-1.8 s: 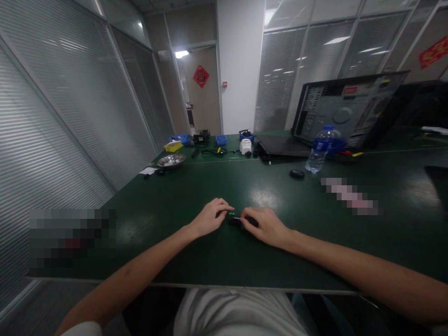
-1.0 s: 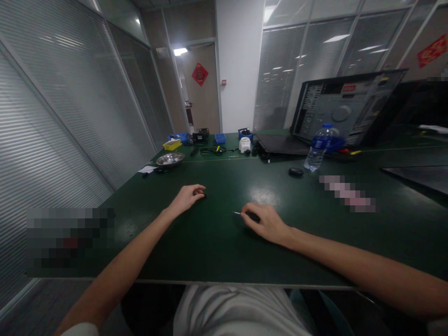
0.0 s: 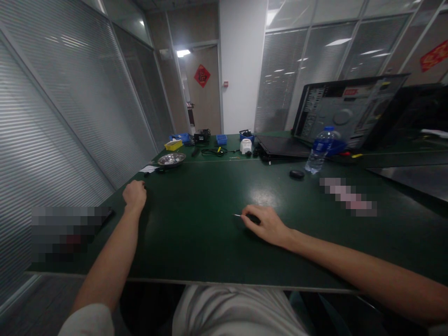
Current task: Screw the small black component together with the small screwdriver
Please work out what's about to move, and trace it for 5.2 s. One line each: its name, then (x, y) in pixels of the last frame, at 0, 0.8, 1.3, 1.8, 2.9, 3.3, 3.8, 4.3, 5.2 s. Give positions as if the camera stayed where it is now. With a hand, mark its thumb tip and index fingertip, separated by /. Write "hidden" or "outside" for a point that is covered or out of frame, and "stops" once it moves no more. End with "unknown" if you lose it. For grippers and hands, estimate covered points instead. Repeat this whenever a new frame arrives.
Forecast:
small black component: hidden hidden hidden (167, 187) (233, 218) (235, 221) (233, 220) (232, 219) (177, 186)
left hand: (144, 187)/(145, 185) (144, 187)/(145, 186) (144, 187)/(145, 186) (167, 188)/(167, 184) (232, 222)/(236, 217) (234, 225)/(240, 220) (229, 217)/(233, 217) (229, 212)/(234, 213) (178, 187)/(179, 184)

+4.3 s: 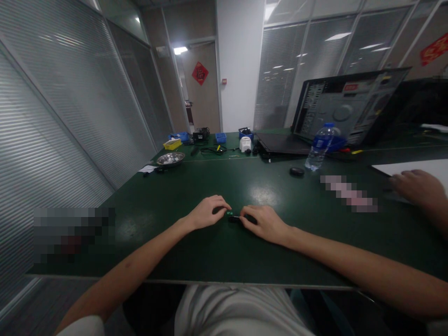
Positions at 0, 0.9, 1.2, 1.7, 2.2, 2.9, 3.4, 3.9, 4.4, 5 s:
small black component: (232, 218) (176, 186) (154, 186) hidden hidden hidden hidden hidden hidden hidden
small black component: hidden hidden hidden hidden hidden hidden hidden (155, 183) (230, 213) (234, 216)
left hand: (229, 212)/(234, 212) (177, 187)/(179, 184) (155, 185)/(157, 183) (153, 185)/(154, 183) (150, 186)/(152, 184) (147, 187)/(151, 185) (148, 188)/(150, 184) (155, 185)/(157, 182) (227, 216)/(233, 206) (233, 219)/(236, 216)

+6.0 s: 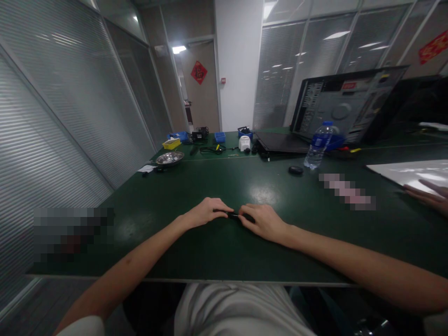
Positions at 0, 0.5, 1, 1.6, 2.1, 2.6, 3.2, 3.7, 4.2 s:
small black component: (232, 215) (233, 215) (233, 215) (235, 216) (219, 203) (190, 186) (149, 184) (147, 185) hidden
left hand: (228, 216)/(235, 211) (219, 204)/(226, 196) (218, 201)/(220, 203) (234, 219)/(238, 217) (216, 203)/(223, 202) (190, 188)/(193, 184) (147, 185)/(151, 182) (148, 184)/(149, 181) (151, 186)/(150, 183)

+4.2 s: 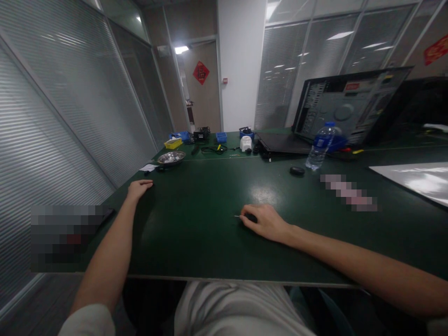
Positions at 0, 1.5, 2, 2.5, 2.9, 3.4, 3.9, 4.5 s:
small black component: hidden (228, 207) (232, 212) (234, 215) (238, 216) (233, 216) (235, 215) (222, 201)
left hand: (152, 185)/(151, 182) (226, 206)/(228, 204) (232, 210)/(236, 207) (234, 217)/(236, 213) (236, 219)/(238, 216) (229, 207)/(234, 207) (234, 219)/(239, 213) (221, 203)/(224, 199)

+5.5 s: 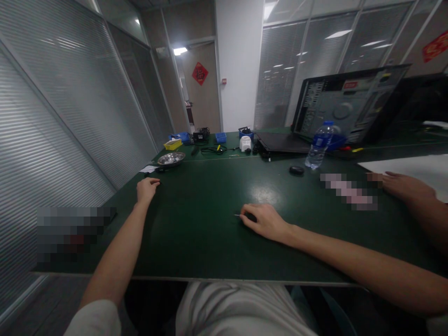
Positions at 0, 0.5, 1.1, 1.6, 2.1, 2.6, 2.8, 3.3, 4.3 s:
small black component: hidden hidden hidden hidden (165, 183) (231, 212) (235, 216) (237, 218) (232, 215)
left hand: (158, 183)/(159, 180) (158, 183)/(159, 182) (157, 183)/(158, 183) (158, 183)/(158, 183) (164, 183)/(168, 180) (227, 214)/(233, 204) (234, 220)/(239, 210) (236, 221)/(240, 215) (222, 206)/(235, 205)

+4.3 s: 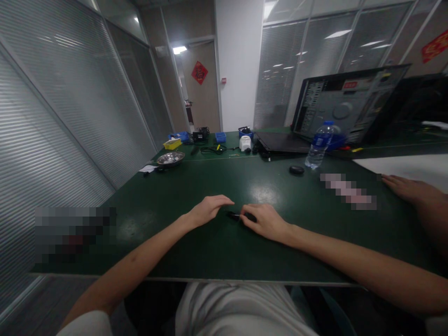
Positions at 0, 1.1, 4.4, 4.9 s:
small green-handled screwdriver: (247, 216) (247, 217) (216, 191) (216, 191)
left hand: (222, 205)/(235, 205) (228, 213)/(229, 211) (160, 184)/(161, 184) (160, 184)/(161, 184)

